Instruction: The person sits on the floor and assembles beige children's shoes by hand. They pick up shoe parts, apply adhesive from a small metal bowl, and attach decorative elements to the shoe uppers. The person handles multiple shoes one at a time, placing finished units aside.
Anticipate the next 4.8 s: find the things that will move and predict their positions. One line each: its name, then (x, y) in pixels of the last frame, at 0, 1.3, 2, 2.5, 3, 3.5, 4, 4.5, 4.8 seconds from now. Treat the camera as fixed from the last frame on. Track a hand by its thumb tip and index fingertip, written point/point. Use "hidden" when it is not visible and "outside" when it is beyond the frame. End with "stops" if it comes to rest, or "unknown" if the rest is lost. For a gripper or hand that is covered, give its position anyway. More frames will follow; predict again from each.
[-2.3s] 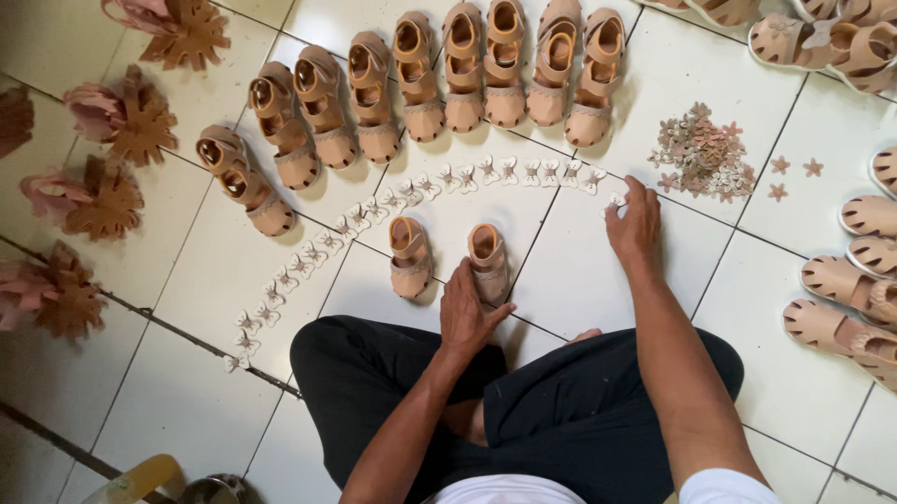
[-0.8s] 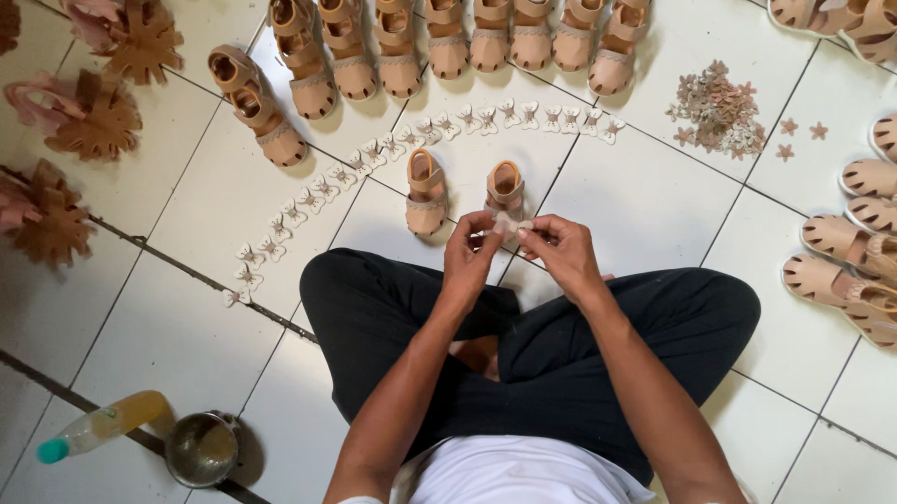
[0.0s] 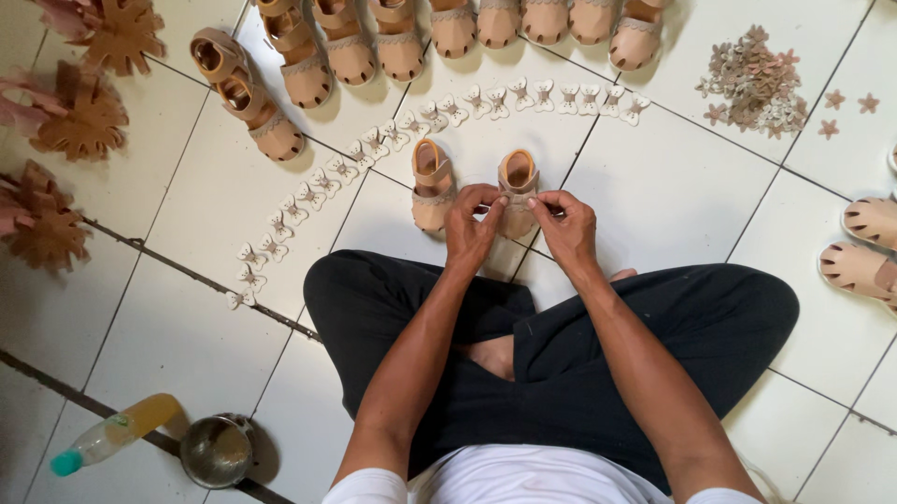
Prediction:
beige child's sandal: (517, 193) (517, 193) (519, 199) (521, 241) (529, 262) (526, 274) (521, 267) (510, 251) (504, 245)
small butterfly bow: (519, 200) (517, 198) (523, 189) (541, 236) (545, 279) (545, 296) (532, 288) (523, 242) (521, 238)
left hand: (503, 199)/(501, 196) (503, 197)/(500, 195) (468, 185)/(485, 184) (463, 170)/(546, 174) (479, 191)/(546, 191) (485, 200)/(548, 206) (478, 207)/(533, 207) (449, 208)/(510, 191) (446, 210)/(496, 190)
right hand: (531, 199)/(535, 197) (530, 196)/(536, 196) (531, 225)/(534, 208) (605, 289)/(622, 219) (561, 307)/(555, 278) (581, 326)/(566, 298) (556, 312)/(549, 288) (568, 270)/(595, 202) (563, 270)/(579, 209)

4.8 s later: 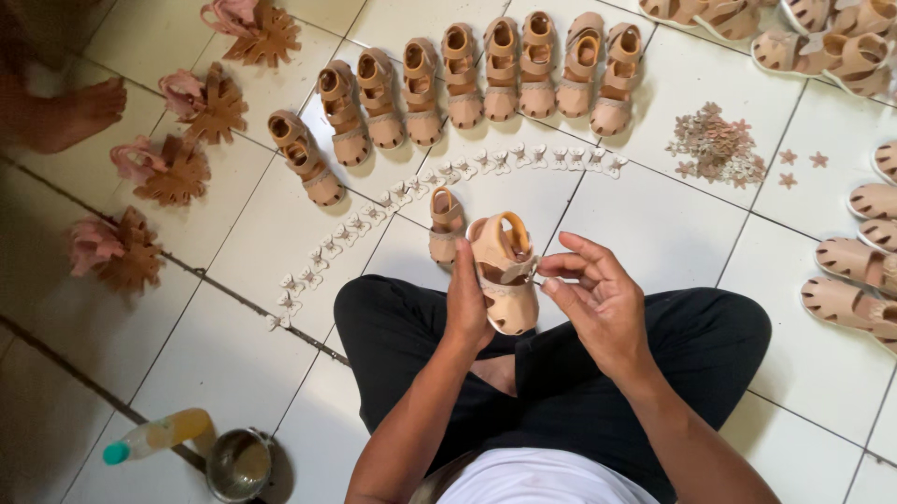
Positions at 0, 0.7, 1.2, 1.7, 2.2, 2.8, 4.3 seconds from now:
beige child's sandal: (505, 273) (512, 281) (521, 290) (509, 286) (463, 277) (325, 326) (325, 326)
beige child's sandal: (446, 227) (446, 227) (446, 227) (446, 227) (446, 227) (446, 227) (435, 249)
small butterfly bow: (520, 270) (521, 269) (530, 288) (526, 289) (474, 267) (208, 330) hidden
left hand: (456, 242)/(498, 229) (473, 245)/(528, 245) (483, 248)/(522, 253) (463, 254)/(505, 251) (416, 258)/(451, 244) (145, 365)/(181, 353) (383, 281)/(384, 259)
right hand: (550, 283)/(560, 236) (553, 270)/(555, 244) (534, 290)/(528, 272) (553, 300)/(563, 250) (585, 297)/(585, 305) (528, 288)/(536, 314) (461, 301)/(444, 256)

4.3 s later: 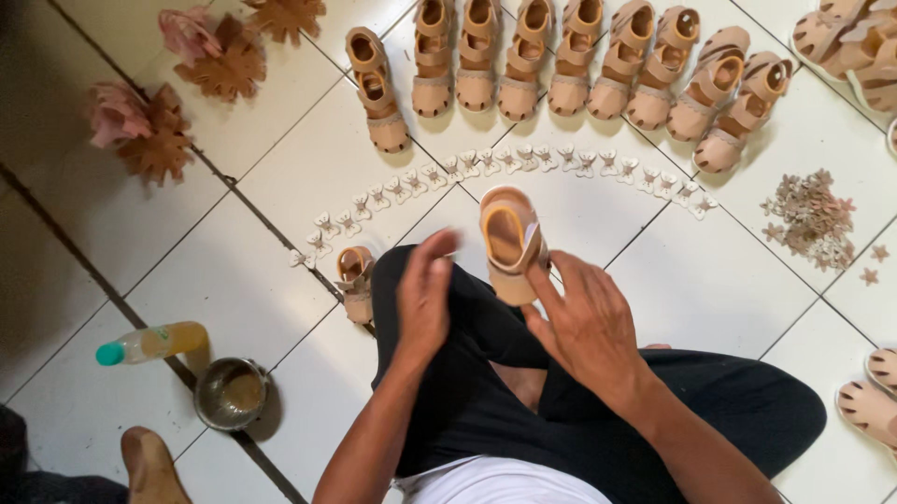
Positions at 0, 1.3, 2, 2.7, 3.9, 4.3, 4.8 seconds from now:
beige child's sandal: (512, 245) (545, 252) (561, 246) stops
small butterfly bow: (702, 204) (691, 241) (653, 246) (613, 251) (566, 251) stops
left hand: (441, 260)/(445, 235) (521, 248)/(507, 232) (546, 282)/(544, 244) (541, 263)/(544, 246) (550, 252)/(548, 250) stops
right hand: (526, 311)/(529, 260) (697, 239)/(704, 220) (667, 243)/(675, 227) (619, 257)/(622, 237) (575, 256)/(578, 254) stops

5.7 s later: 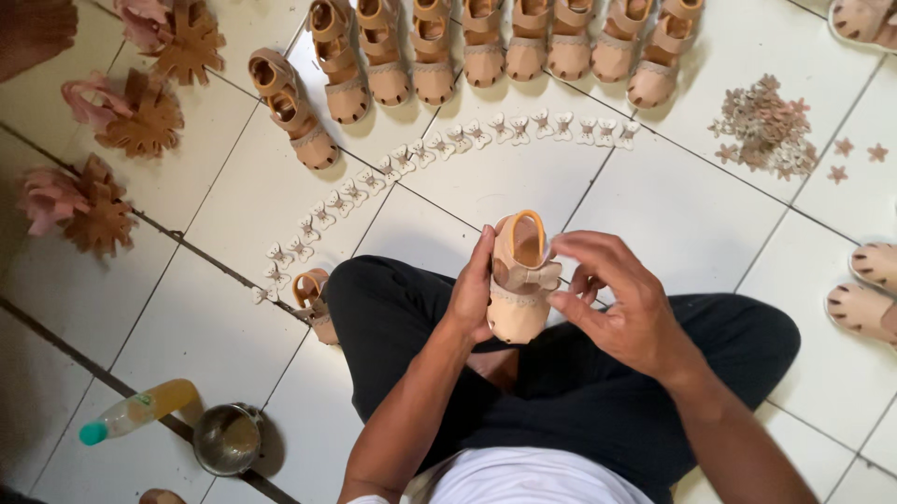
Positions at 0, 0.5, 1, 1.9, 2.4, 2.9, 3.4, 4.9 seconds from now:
beige child's sandal: (314, 302) (314, 302) (314, 302) (314, 302) (314, 302) (323, 296) (388, 301) (223, 263)
beige child's sandal: (519, 277) (529, 306) (534, 313) (538, 302) (540, 287) (543, 271) (542, 287) (197, 223)
small butterfly bow: (534, 276) (537, 314) (549, 320) (543, 294) (557, 274) (571, 256) (560, 272) hidden
left hand: (484, 229)/(531, 229) (497, 251)/(539, 250) (506, 254)/(548, 263) (499, 257)/(545, 253) (498, 257)/(518, 241) (351, 312)/(308, 303) (366, 335)/(359, 276) (246, 264)/(227, 262)
right hand: (554, 298)/(557, 247) (547, 320)/(540, 306) (568, 334)/(556, 313) (570, 320)/(591, 272) (524, 332)/(548, 281) (547, 304)/(552, 264) (567, 318)/(562, 250) (562, 270)/(563, 223)

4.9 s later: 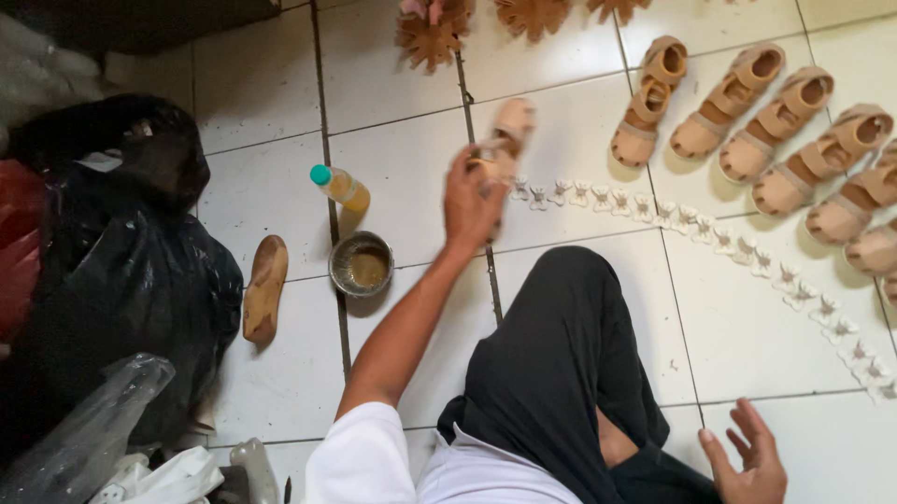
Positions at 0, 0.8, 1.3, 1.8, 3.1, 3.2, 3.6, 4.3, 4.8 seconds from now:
beige child's sandal: (493, 165) (398, 186) stops
beige child's sandal: (513, 123) (395, 128) stops
beige child's sandal: outside outside outside outside outside outside outside outside (783, 356)
beige child's sandal: outside outside outside outside outside outside outside outside (845, 424)
plastic bottle with teal cap: (342, 189) (326, 209) (314, 224) (344, 319) (337, 356) (337, 356) hidden hidden hidden
left hand: (506, 183)/(493, 167) (386, 173)/(349, 144) (317, 246)/(294, 218) (360, 325)/(329, 302) (520, 240)/(508, 206) (588, 269)/(585, 233) (638, 377)/(674, 342) (617, 375)/(671, 345) (708, 385)/(749, 333)
right hand: (705, 433)/(747, 403) (671, 420)/(705, 390) (671, 407)/(699, 380) (673, 394)/(698, 365) (688, 413)/(696, 413) (696, 419)/(695, 426) (758, 461)/(762, 454) outside (817, 432)/(834, 410)

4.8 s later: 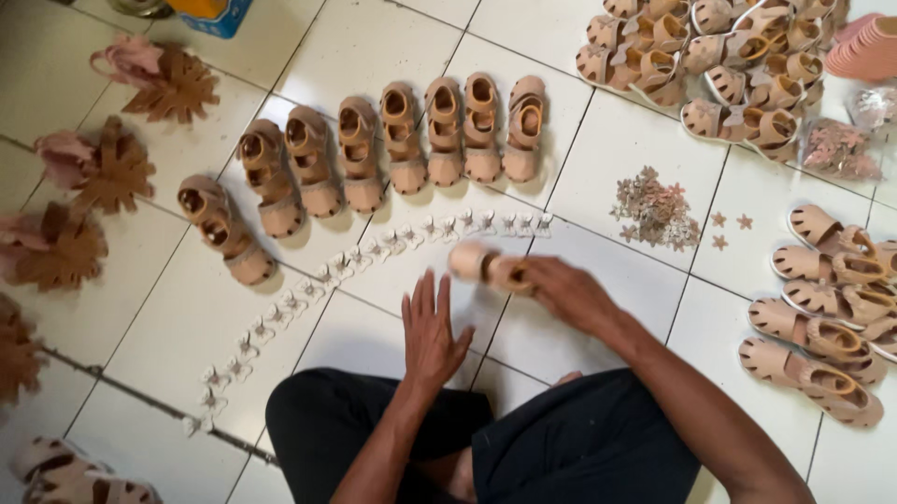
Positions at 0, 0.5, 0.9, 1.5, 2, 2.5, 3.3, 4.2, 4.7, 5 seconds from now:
beige child's sandal: (479, 265) (456, 315) (439, 319) (413, 302) stops
beige child's sandal: (527, 276) (508, 319) (500, 316) (458, 310) stops
small butterfly bow: (544, 225) (544, 225) (544, 225) (544, 225) (545, 226) (523, 287) (466, 323) (462, 316) stops
left hand: (469, 331)/(443, 281) (454, 330)/(455, 310) (443, 334)/(440, 320) (434, 320)/(419, 298) (426, 331)/(407, 300) (458, 340)/(453, 325) (457, 321)/(456, 319) (449, 314)/(447, 313) stops
right hand: (533, 288)/(522, 268) (506, 331)/(501, 303) (510, 326)/(513, 318) (494, 268)/(507, 250) (541, 226)/(555, 224) (513, 293)/(517, 282) (477, 321)/(477, 317) (477, 314)/(480, 313) (477, 313)/(479, 312) (478, 319)/(488, 311)

